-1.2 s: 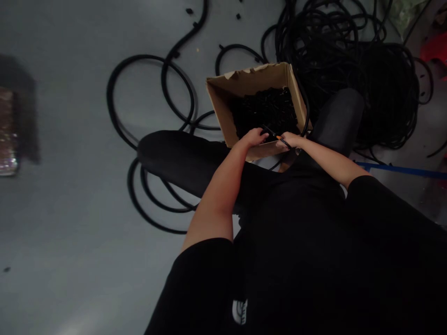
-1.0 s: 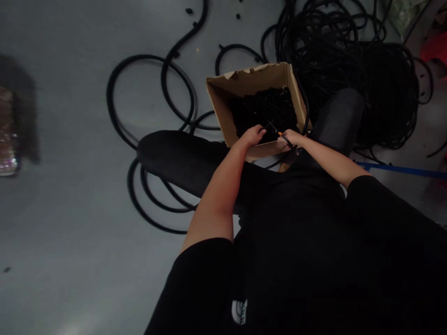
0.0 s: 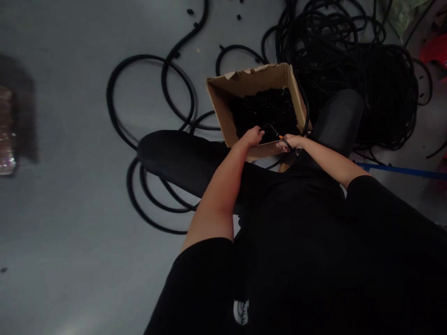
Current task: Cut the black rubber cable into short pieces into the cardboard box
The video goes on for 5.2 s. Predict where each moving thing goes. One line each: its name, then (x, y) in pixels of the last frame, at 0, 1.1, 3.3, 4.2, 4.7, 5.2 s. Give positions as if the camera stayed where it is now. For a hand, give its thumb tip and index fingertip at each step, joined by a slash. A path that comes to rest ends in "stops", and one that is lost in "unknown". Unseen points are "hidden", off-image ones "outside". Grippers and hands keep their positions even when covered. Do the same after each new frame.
black rubber cable: (263, 129) (268, 134) (269, 134) (267, 139) stops
left hand: (262, 132)/(262, 133) (267, 134)/(268, 137) (269, 134)/(268, 140) (277, 135)/(267, 145) (272, 131)/(271, 142) (272, 134)/(268, 140)

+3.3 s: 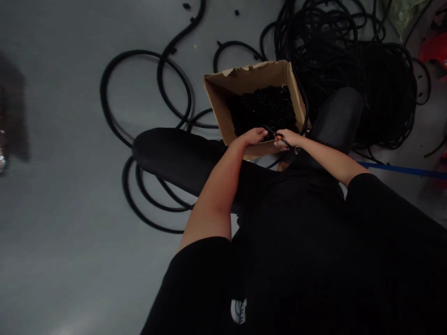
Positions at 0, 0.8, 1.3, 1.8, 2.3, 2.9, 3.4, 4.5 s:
left hand: (268, 132)/(267, 139) (276, 133)/(266, 143) (271, 129)/(270, 140) (271, 132)/(267, 139) (267, 128)/(265, 127) (275, 134)/(266, 130) (271, 134)/(265, 128) (270, 130)/(263, 126)
right hand: (269, 149)/(276, 140) (266, 147)/(274, 141) (271, 141)/(276, 138) (268, 144)/(274, 139) (270, 140)/(275, 136) (267, 139)/(274, 136) (273, 139)/(276, 137) (271, 137)/(276, 135)

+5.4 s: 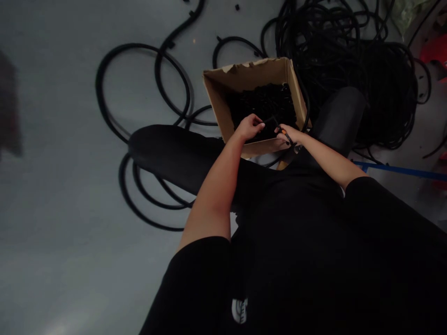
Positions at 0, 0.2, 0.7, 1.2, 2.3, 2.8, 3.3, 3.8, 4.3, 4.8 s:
left hand: (266, 128)/(260, 123) (269, 131)/(263, 125) (269, 132)/(265, 127) (263, 126)/(263, 126) (265, 129)/(262, 133) (261, 125)/(261, 125) (271, 132)/(267, 129) (268, 129)/(266, 130) (270, 122)/(266, 129) (267, 128)/(262, 121)

